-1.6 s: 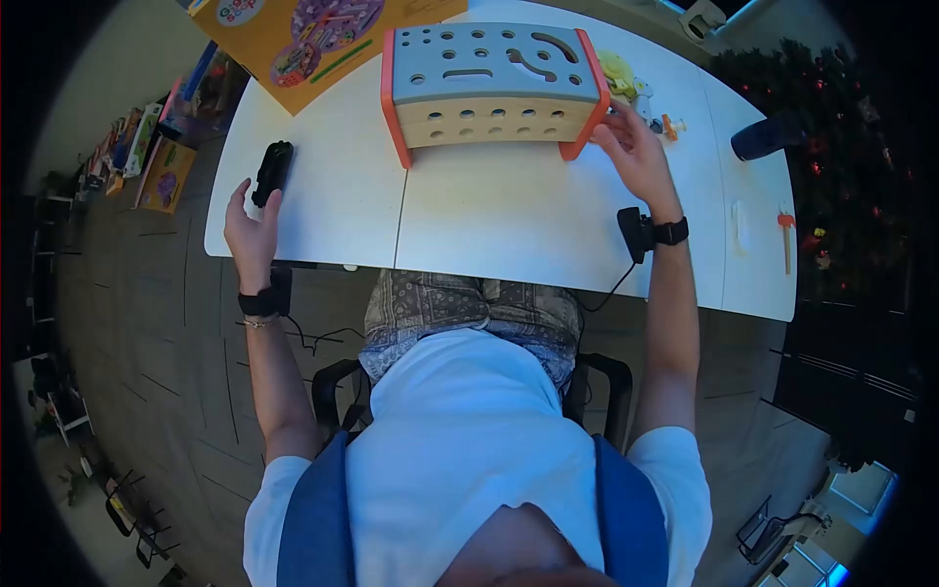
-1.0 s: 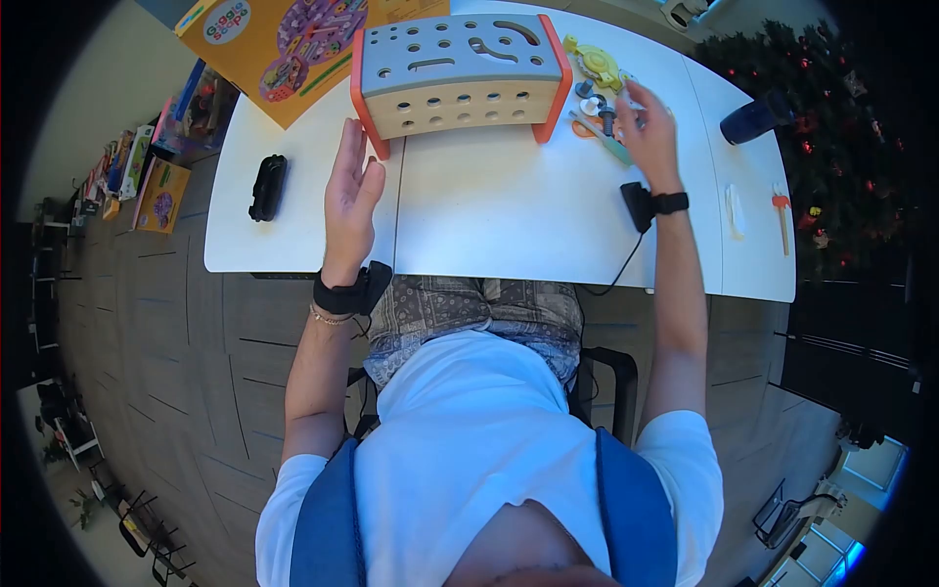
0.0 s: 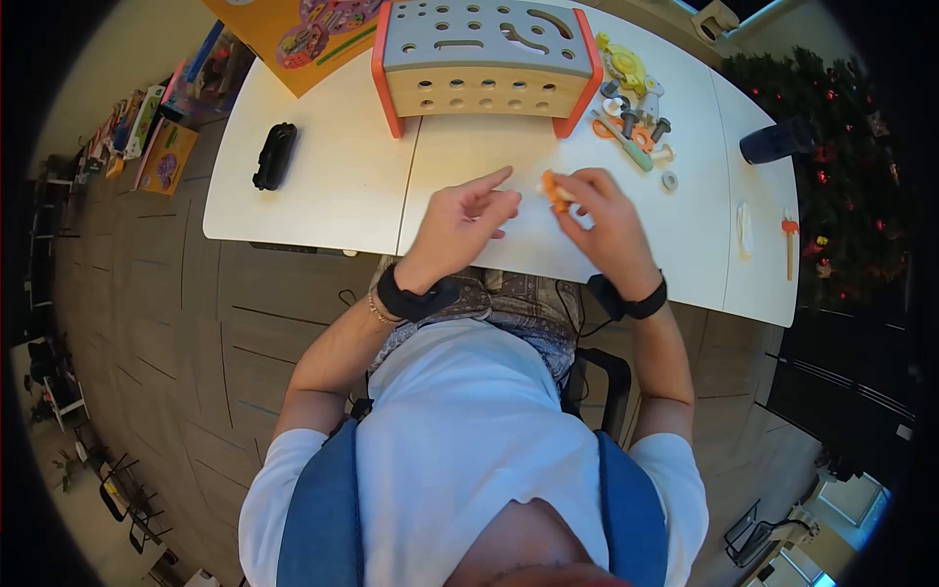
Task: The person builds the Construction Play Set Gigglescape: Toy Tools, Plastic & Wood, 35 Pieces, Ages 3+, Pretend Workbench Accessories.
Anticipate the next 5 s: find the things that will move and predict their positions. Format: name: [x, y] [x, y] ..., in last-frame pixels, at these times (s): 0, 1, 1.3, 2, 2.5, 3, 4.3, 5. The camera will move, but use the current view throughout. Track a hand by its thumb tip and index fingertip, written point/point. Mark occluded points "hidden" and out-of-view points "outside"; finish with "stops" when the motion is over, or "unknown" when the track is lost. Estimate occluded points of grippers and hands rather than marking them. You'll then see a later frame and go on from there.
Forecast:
wooden toy workbench with gray top and red ends: [486, 62] [486, 62] [486, 62] [483, 52] [474, 49] [471, 33] [440, 62] [446, 66]
orange gear with white peg: [556, 191] [457, 159] [463, 117] [457, 87] [462, 82] [420, 64] [397, 109] [410, 112]
gray toy bolt: hidden hidden hidden hidden hidden hidden [666, 68] [648, 110]
gray toy nut: [609, 90] [609, 90] [609, 90] [609, 90] [609, 90] [609, 90] [609, 90] [612, 114]
left hand: [508, 193]/[513, 177] [449, 156]/[450, 140] [440, 111]/[408, 41] [418, 98]/[476, 87] [429, 95]/[488, 79] [400, 115]/[436, 62] [381, 146]/[396, 108] [380, 140]/[415, 117]
right hand: [561, 208]/[557, 177] [459, 165]/[476, 137] [468, 126]/[474, 103] [501, 118]/[530, 113] [635, 94]/[640, 93] [656, 105]/[660, 101] [678, 63]/[656, 59] [614, 90]/[632, 90]

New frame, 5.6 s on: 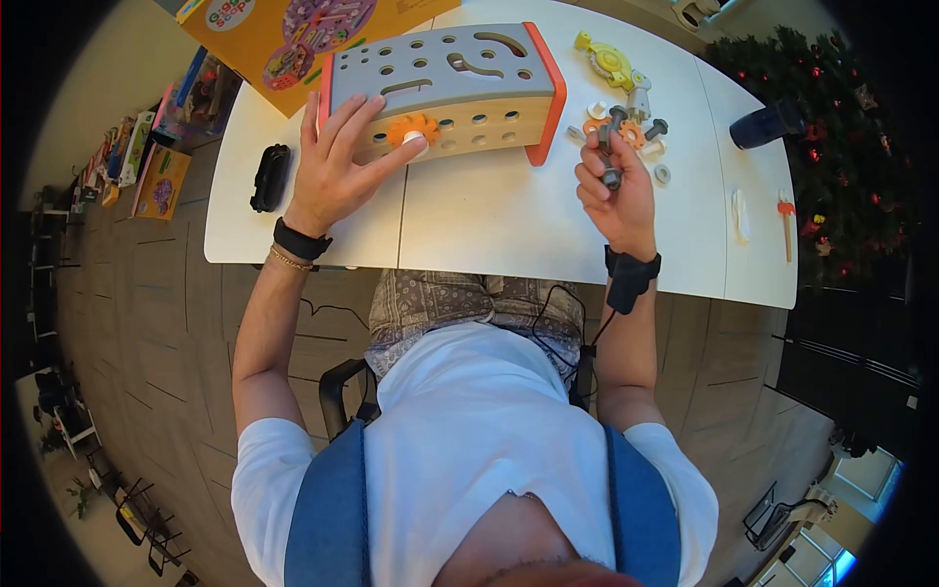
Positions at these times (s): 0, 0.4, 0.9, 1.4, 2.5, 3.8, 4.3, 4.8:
wooden toy workbench with gray top and red ends: [440, 92] [439, 103] [439, 103] [439, 103] [439, 98] [522, 141] stops
orange gear with white peg: [412, 132] [417, 151] [417, 151] [417, 151] [435, 137] [437, 150] stops
gray toy bolt: [609, 173] [526, 217] [519, 198] [489, 157] [479, 130] [448, 86] [446, 91] [453, 95]
gray toy nut: [603, 135] [509, 191] [421, 78] [423, 77] [540, 195] [476, 89] [480, 94] hidden
left hand: [388, 151]/[423, 140] [480, 219]/[503, 193] [415, 91]/[404, 81] [419, 92]/[402, 86] [439, 155]/[494, 124] [469, 166]/[433, 76] [470, 175]/[431, 83] [476, 182]/[438, 86]
right hand: [615, 132]/[592, 137] [521, 189]/[502, 205] [515, 172]/[496, 188] [501, 149]/[497, 143] [553, 189]/[543, 181] [482, 98]/[485, 75] [487, 84]/[475, 88] [499, 81]/[476, 98]

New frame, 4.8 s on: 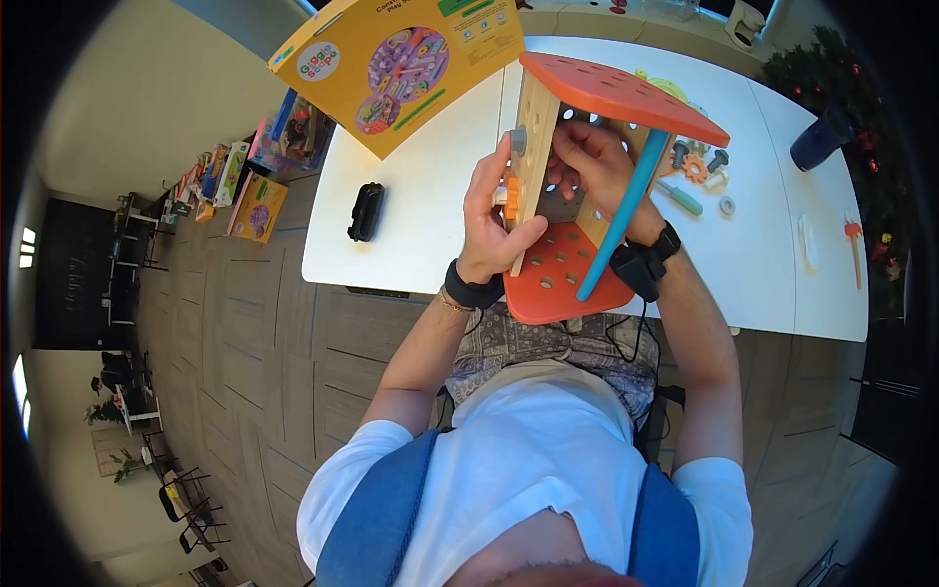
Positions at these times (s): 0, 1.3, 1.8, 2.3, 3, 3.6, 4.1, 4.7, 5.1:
wooden toy workbench with gray top and red ends: [584, 179] [580, 186] [579, 181] [581, 157] [538, 170] [537, 157] [531, 138] stops
orange gear with white peg: [508, 195] [500, 202] [501, 199] [486, 212] [515, 209] [510, 201] [511, 176] [501, 169] [501, 169]
gray toy bolt: [518, 141] [498, 153] [506, 151] [521, 163] [578, 205] [573, 196] [569, 168] [558, 163] [558, 163]
orange two-hole plate: [661, 165] [661, 165] [661, 165] [661, 165] [661, 165] [661, 165] [661, 165] [661, 165] [658, 142]
left hand: [543, 218]/[505, 133] [531, 225]/[491, 142] [535, 226]/[495, 139] [531, 233]/[472, 142] [512, 204]/[546, 200] [452, 168]/[417, 132] [456, 152]/[435, 120] [432, 182]/[416, 151] [603, 239]/[610, 214]
right hand: [555, 126]/[540, 142] [550, 122]/[540, 140] [545, 121]/[533, 168] [600, 165]/[570, 168] [643, 177]/[630, 140] [619, 185]/[638, 130] [708, 142]/[713, 139] [668, 164]/[657, 148] [658, 153]/[657, 135]

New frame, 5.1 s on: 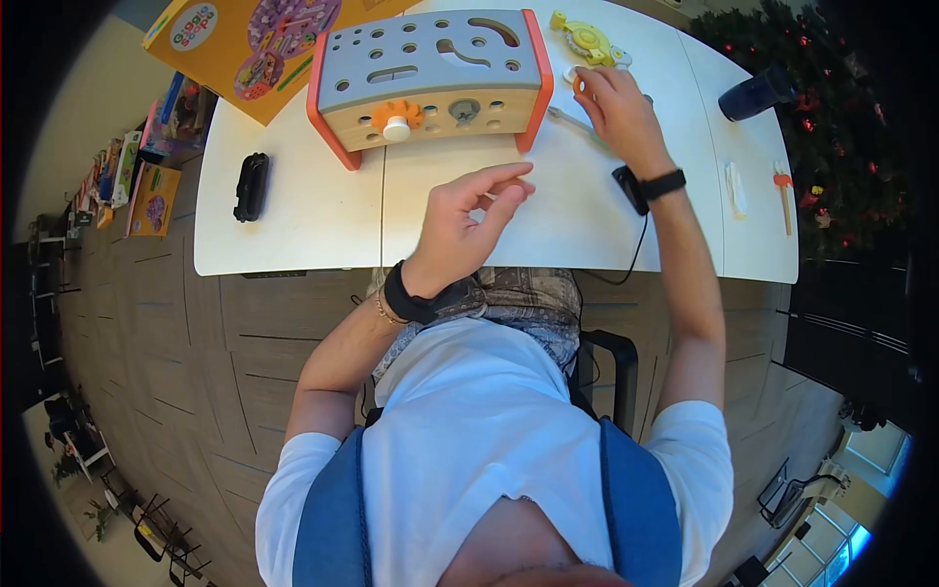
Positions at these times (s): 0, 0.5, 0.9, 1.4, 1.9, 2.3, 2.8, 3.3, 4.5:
orange two-hole plate: [578, 85] [539, 153] [544, 155] [547, 177] [534, 172] [532, 163] [521, 168] [428, 18] [411, 64]
gray toy bolt: [640, 105] [640, 105] [658, 93] [547, 158] [531, 153] [526, 145] [521, 149] hidden [403, 37]
gray toy bolt: [606, 97] [606, 97] [606, 97] [606, 97] [596, 126] [583, 167] [526, 183] [432, 22] [422, 65]
green-handled toy screwdriver: [580, 126] [580, 126] [580, 126] [580, 126] [580, 126] [580, 126] [580, 126] [580, 126] [608, 144]
left hand: [517, 192]/[524, 163] [542, 165]/[543, 162] [540, 163]/[539, 166] [540, 181]/[543, 180] [527, 180]/[527, 177] [522, 168]/[524, 163] [501, 165]/[512, 166] [407, 6]/outside [403, 53]/[411, 30]
right hand: [577, 97]/[577, 77] [650, 81]/[655, 78] [660, 87]/[668, 78] [564, 177]/[559, 155] [592, 81]/[613, 85] [600, 154]/[591, 141] [532, 166]/[541, 130] outside [603, 153]/[612, 139]

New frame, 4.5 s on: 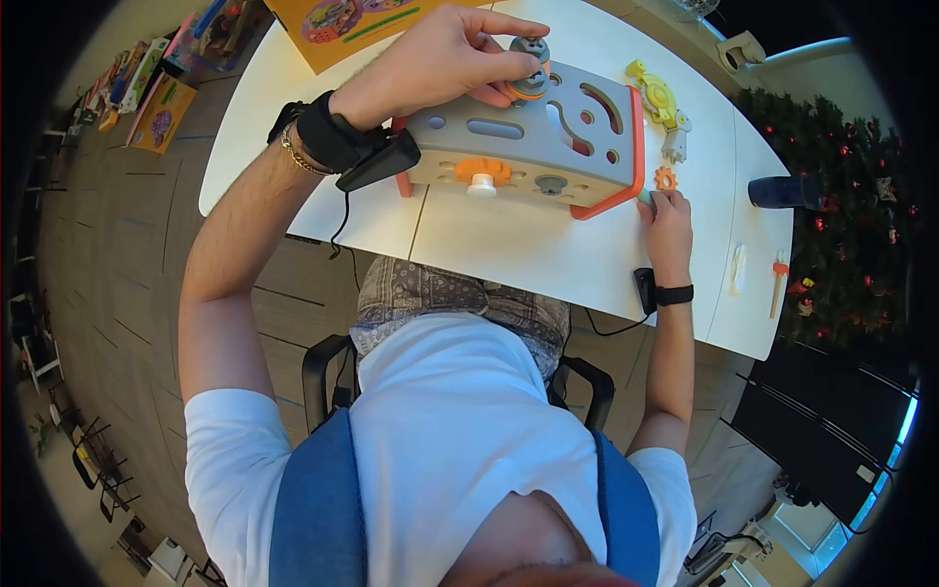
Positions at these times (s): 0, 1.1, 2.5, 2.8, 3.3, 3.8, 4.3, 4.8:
green-handled toy screwdriver: [644, 197] outside outside outside outside outside outside outside
left hand: [529, 69]/[532, 43] [552, 72]/[552, 47] [571, 11]/outside [589, 23]/outside [571, 25]/outside [561, 27]/outside [558, 31]/outside [550, 36]/outside
right hand: [640, 206]/[652, 196] outside outside outside outside outside outside outside

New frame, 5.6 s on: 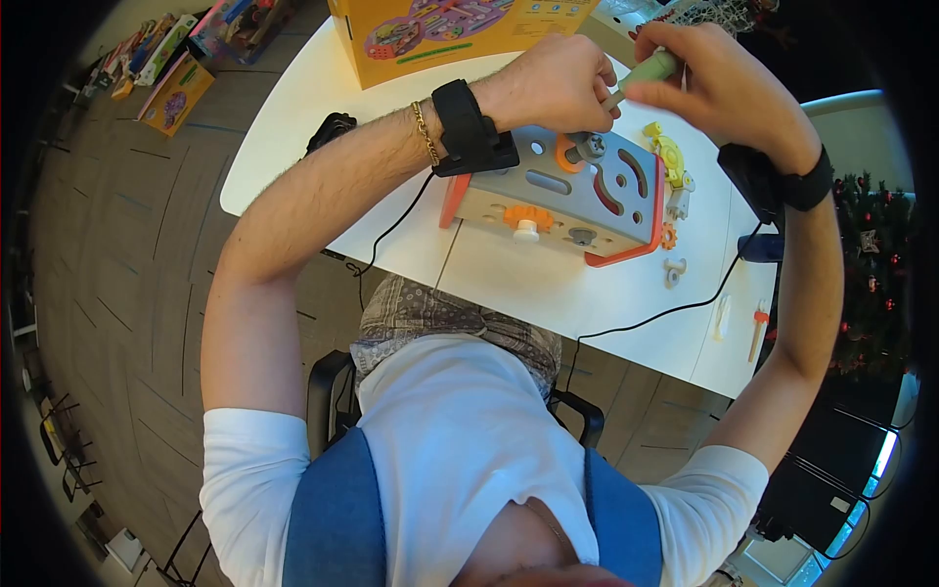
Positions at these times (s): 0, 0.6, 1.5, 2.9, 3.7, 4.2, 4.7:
green-handled toy screwdriver: [638, 79] [632, 86] [653, 69] [663, 103] [660, 116] [657, 119] [650, 122]
left hand: [600, 122]/[600, 94] [603, 125]/[607, 99] [636, 112]/[638, 72] [644, 141]/[652, 95] [631, 142]/[636, 121] [633, 152]/[632, 128] [631, 159]/[632, 133]
right hand: [625, 74]/[648, 56] [643, 87]/[645, 64] [671, 63]/[658, 40] [700, 107]/[713, 84] [677, 131]/[691, 92] [666, 128]/[684, 91] [658, 161]/[685, 131]

